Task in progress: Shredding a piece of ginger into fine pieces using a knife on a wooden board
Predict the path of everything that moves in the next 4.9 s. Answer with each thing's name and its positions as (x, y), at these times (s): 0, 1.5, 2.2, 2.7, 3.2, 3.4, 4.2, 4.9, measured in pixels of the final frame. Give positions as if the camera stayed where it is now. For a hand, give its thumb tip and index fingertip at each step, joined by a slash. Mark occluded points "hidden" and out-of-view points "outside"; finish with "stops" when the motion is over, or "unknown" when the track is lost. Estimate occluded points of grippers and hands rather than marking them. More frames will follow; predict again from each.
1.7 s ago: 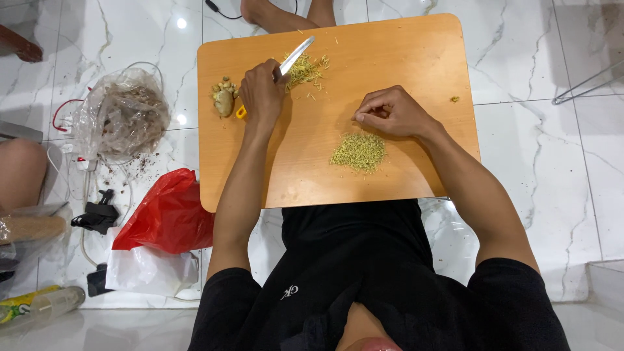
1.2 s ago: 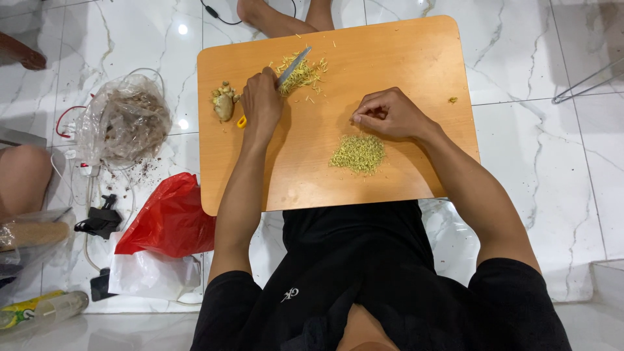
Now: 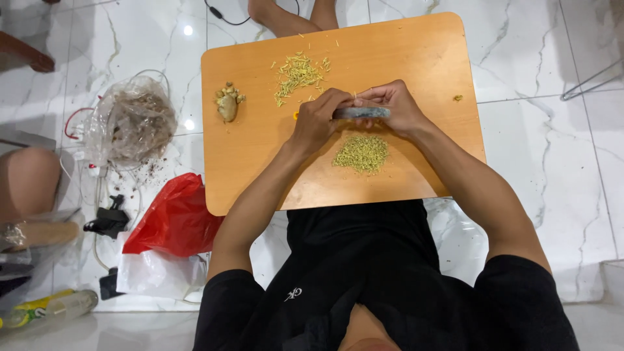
knife with yellow handle: (341, 114) (340, 113) (336, 119) (340, 119) (340, 117) (341, 120) (331, 96) (342, 122)
left hand: (359, 115)/(353, 101) (351, 108)/(355, 99) (357, 116)/(359, 110) (344, 112)/(356, 101) (343, 114)/(355, 105) (344, 114)/(354, 109) (333, 112)/(337, 75) (342, 130)/(351, 99)
right hand: (357, 103)/(355, 100) (356, 100)/(353, 103) (358, 108)/(356, 109) (354, 110)/(349, 108) (356, 113)/(354, 114) (356, 117)/(354, 117) (361, 107)/(362, 106) (362, 106)/(358, 102)

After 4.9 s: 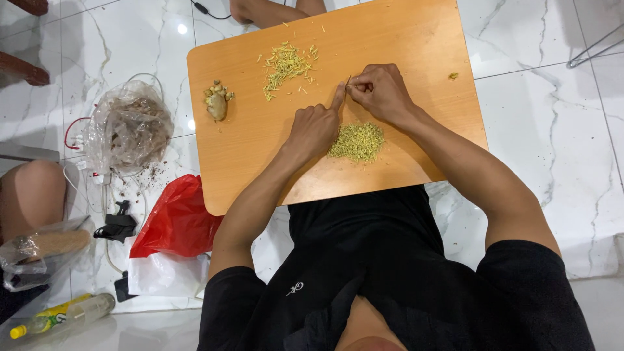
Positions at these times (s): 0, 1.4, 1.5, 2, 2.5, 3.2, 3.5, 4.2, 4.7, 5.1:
right hand: (353, 92)/(348, 88) (354, 90)/(356, 90) (354, 91)/(355, 90) (354, 95)/(356, 95) (355, 89)/(362, 96) (355, 90)/(356, 94) (356, 90)/(358, 92) (355, 89)/(359, 96) (353, 87)/(354, 86) (359, 85)/(356, 89)

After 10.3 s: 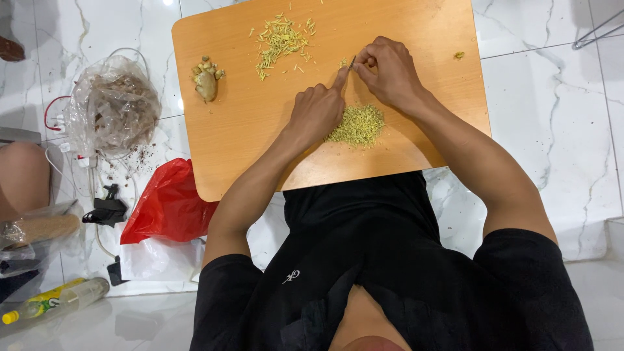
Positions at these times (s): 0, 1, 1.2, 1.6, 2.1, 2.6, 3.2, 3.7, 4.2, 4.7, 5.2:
knife with yellow handle: (336, 89) (338, 88) (338, 88) (337, 88) (335, 90) (336, 90) (327, 87) (328, 89) (305, 72) (314, 98) (310, 69)
small bunch of ginger strips: (350, 64) (351, 62) (350, 63) (348, 63) (348, 63) (348, 64) (350, 56) (347, 62) (343, 67) (353, 106) hidden
left hand: (337, 100)/(338, 67) (336, 101)/(341, 66) (337, 102)/(342, 68) (337, 99)/(343, 66) (337, 101)/(340, 70) (338, 101)/(343, 70) (330, 86)/(344, 67) (336, 85)/(333, 49) (308, 72)/(309, 60) (321, 103)/(329, 101) (311, 72)/(312, 77)
right hand: (358, 67)/(360, 69) (362, 66)/(365, 73) (363, 66)/(367, 72) (361, 66)/(366, 71) (362, 67)/(366, 70) (365, 68)/(365, 69) (351, 58)/(345, 53) (351, 53)/(349, 60) (350, 64)/(351, 65) (361, 44)/(362, 48) (332, 102)/(335, 94)

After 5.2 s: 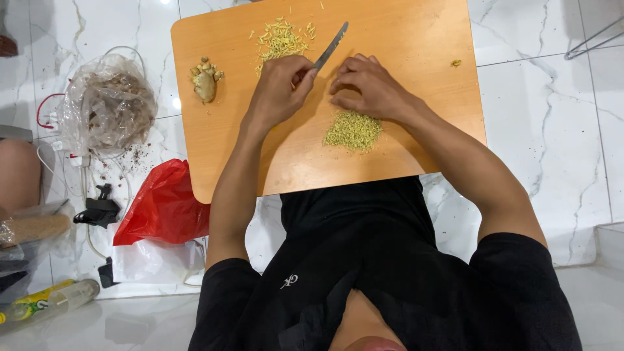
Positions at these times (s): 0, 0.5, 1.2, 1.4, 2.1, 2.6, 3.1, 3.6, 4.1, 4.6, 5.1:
knife with yellow handle: (312, 71) (323, 92) (325, 100) (327, 101) (328, 99) (329, 101) (319, 77) (324, 95) (326, 84) (243, 21) (267, 57)
left hand: (312, 74)/(314, 79) (328, 91)/(325, 89) (329, 101)/(332, 91) (331, 101)/(334, 95) (332, 104)/(335, 101) (333, 102)/(334, 109) (321, 77)/(330, 59) (331, 102)/(342, 97) (330, 85)/(328, 85) (267, 29)/(259, 26) (278, 59)/(271, 55)
right hand: (333, 105)/(335, 97) (350, 75)/(354, 76) (352, 75)/(358, 76) (353, 75)/(358, 76) (357, 75)/(362, 77) (360, 76)/(362, 75) (360, 70)/(371, 84) (362, 84)/(366, 80) (357, 91)/(354, 76) (353, 113)/(349, 114) (355, 124)/(357, 119)

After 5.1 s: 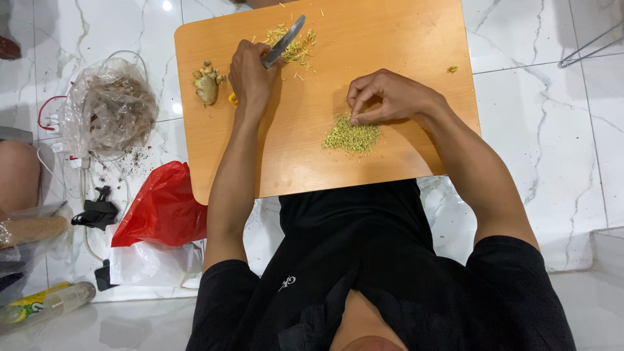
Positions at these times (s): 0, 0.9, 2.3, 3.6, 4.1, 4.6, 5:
knife with yellow handle: (268, 59) (266, 43) (278, 54) (323, 92) (327, 98) (326, 97) (328, 107)
small bunch of ginger strips: hidden hidden hidden (343, 65) (344, 69) (346, 74) (349, 81)
left hand: (279, 62)/(272, 58) (272, 47)/(272, 47) (279, 55)/(281, 50) (338, 70)/(340, 68) (342, 79)/(345, 72) (339, 79)/(347, 75) (348, 88)/(349, 82)
right hand: (356, 127)/(357, 122) (347, 98)/(348, 96) (345, 88)/(347, 89) (347, 71)/(338, 74) (344, 75)/(337, 78) (346, 83)/(340, 80) (352, 86)/(346, 86)

